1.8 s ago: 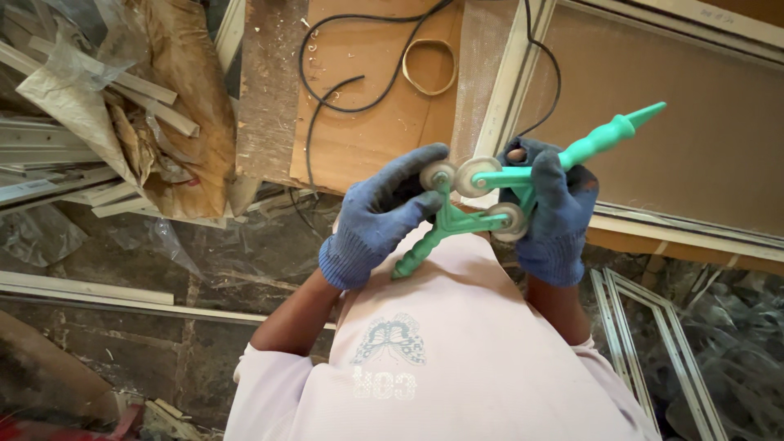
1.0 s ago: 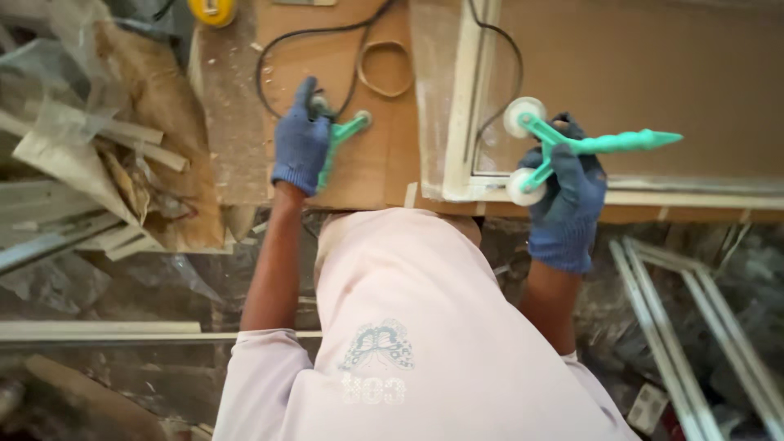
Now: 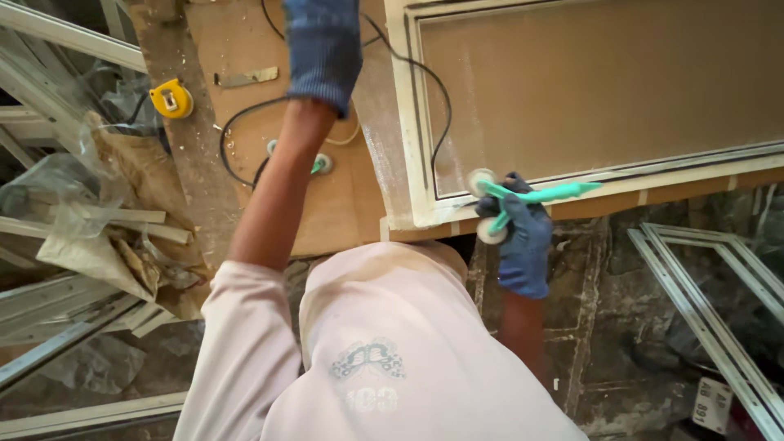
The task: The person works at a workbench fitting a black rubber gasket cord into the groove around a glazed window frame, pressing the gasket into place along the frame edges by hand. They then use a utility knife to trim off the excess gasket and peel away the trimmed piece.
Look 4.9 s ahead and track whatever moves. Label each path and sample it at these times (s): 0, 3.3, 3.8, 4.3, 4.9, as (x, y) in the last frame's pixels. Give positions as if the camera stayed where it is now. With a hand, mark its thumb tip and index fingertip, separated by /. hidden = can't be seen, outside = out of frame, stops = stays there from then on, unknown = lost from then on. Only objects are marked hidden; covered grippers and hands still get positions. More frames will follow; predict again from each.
green spline roller with small wheels: (312, 165) (312, 165) (312, 165) (300, 189) (411, 152)
green spline roller with large white wheels: (524, 197) (465, 62) (345, 155) (271, 173) (278, 160)
black rubber gasket cord: (380, 37) (336, 55) (326, 77) stops
left hand: (336, 13)/outside (444, 1)/outside (333, 191)/(332, 172) (274, 195)/(271, 185) (292, 202)/(283, 177)
right hand: (512, 194)/(510, 178) (440, 72)/(438, 83) (345, 178)/(339, 172) (337, 175)/(314, 157) (436, 152)/(419, 141)

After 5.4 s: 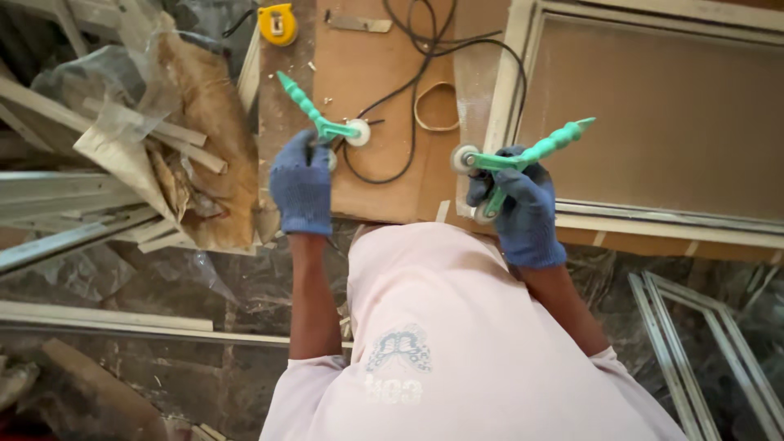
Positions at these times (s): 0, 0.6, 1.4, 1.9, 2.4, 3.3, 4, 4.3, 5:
green spline roller with small wheels: (524, 159) (589, 180) (525, 196) (531, 201) (540, 144) (570, 35) (537, 126) (513, 195) (421, 148)
black rubber gasket cord: (431, 50) (431, 50) (423, 32) (418, 33) (425, 36) (439, 28) (438, 13) (432, 14) (434, 23)
left hand: (330, 146)/(320, 134) (474, 136)/(457, 151) (479, 36)/(471, 38) (514, 40)/(496, 31) (514, 42)/(507, 38) (532, 34)/(524, 30) (520, 6)/(515, 1) outside (370, 15)/outside
right hand: (503, 175)/(499, 159) (538, 188)/(537, 184) (468, 191)/(479, 187) (473, 202)/(476, 209) (484, 171)/(489, 183) (517, 64)/(528, 80) (480, 138)/(486, 163) (473, 203)/(479, 220) (391, 151)/(405, 134)

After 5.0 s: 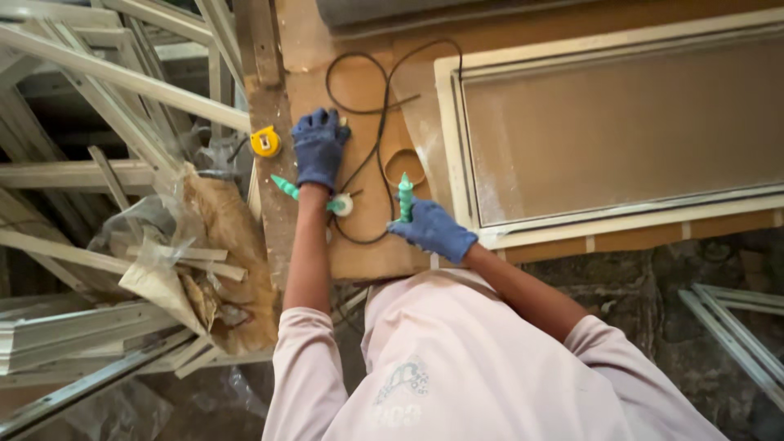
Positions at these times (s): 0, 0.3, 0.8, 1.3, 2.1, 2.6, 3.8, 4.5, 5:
black rubber gasket cord: (385, 109) (385, 109) (385, 109) (385, 109) (385, 116) (384, 118) (382, 117) (374, 127) (374, 127)
flat metal knife blade: (342, 123) (344, 125) (368, 135) (454, 96) (471, 87) (469, 86) (481, 68) (470, 110) (466, 116)
left hand: (348, 127)/(336, 110) (349, 129)/(341, 129) (369, 155)/(370, 157) (457, 127)/(450, 135) (457, 110)/(452, 108) (458, 108)/(455, 106) (453, 89)/(447, 81) (449, 121)/(437, 116) (445, 109)/(435, 107)
right hand: (389, 226)/(399, 209) (394, 226)/(408, 211) (416, 179)/(421, 151) (490, 142)/(486, 136) (478, 134)/(474, 125) (478, 131)/(470, 121) (483, 111)/(481, 97) (470, 144)/(475, 141) (461, 157)/(463, 142)

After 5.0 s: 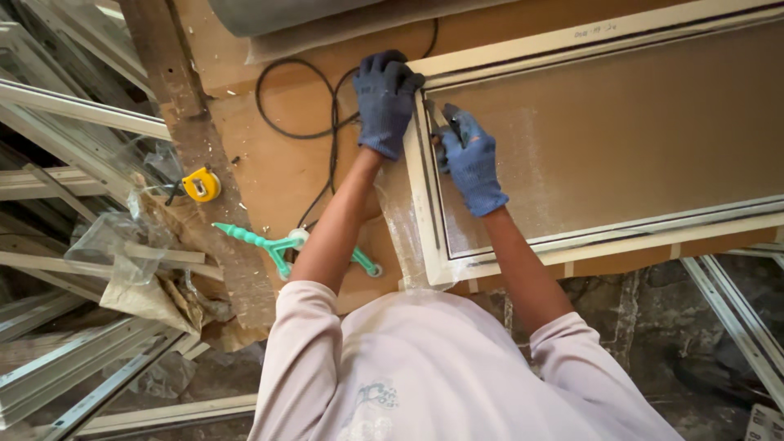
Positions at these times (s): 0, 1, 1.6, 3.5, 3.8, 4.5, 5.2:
flat metal knife blade: (437, 115) (430, 113) (431, 116) (452, 240) (449, 242) (536, 259) (551, 211)
right hand: (443, 130)/(445, 110) (437, 128)/(436, 120) (437, 131)/(436, 132) (460, 255)/(457, 241) (452, 256)/(450, 243) (544, 276)/(542, 258) (560, 227)/(559, 206)

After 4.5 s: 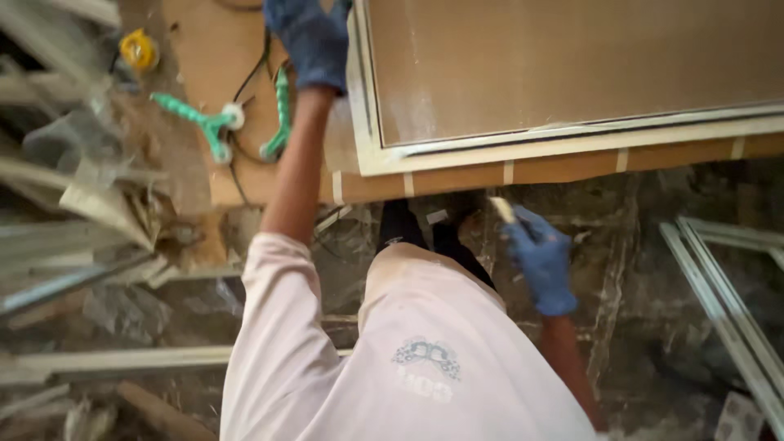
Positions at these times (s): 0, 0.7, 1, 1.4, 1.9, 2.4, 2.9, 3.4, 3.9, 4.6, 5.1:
flat metal knife blade: (505, 211) (523, 160) (481, 161) (473, 172) (524, 158) (667, 183) (651, 190) (616, 119) (596, 76) (419, 112) (415, 147)
right hand: (510, 227)/(512, 211) (530, 176)/(532, 156) (490, 177)/(491, 152) (480, 194)/(483, 145) (538, 183)/(528, 125) (714, 226)/(619, 178) (703, 237)/(596, 181) (674, 188)/(587, 144) (606, 79)/(594, 78) (442, 113)/(421, 100) (438, 143)/(417, 135)

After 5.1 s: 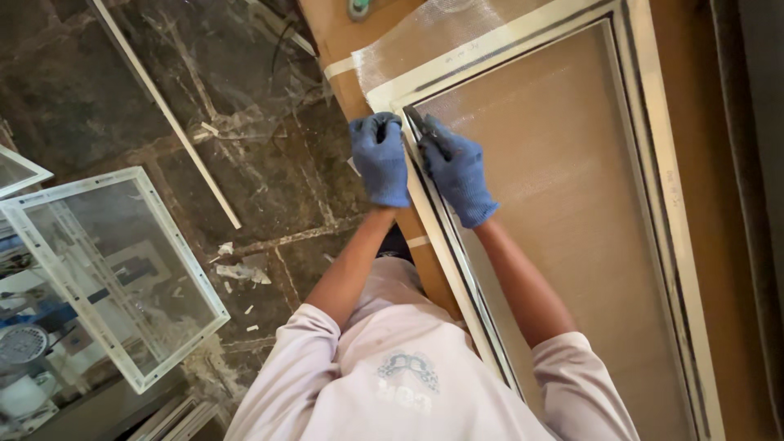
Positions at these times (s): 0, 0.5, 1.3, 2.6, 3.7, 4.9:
flat metal knife blade: (416, 120) (415, 116) (412, 120) (427, 114) (427, 125) (456, 186)
left hand: (392, 122)/(392, 125) (391, 124)/(391, 122) (380, 116)/(381, 116) (399, 123)/(400, 122) (397, 126)/(398, 127) (384, 82)/(386, 82)
right hand: (427, 143)/(429, 117) (423, 142)/(425, 116) (424, 146)/(420, 126) (437, 141)/(435, 114) (438, 148)/(436, 124) (468, 210)/(466, 192)

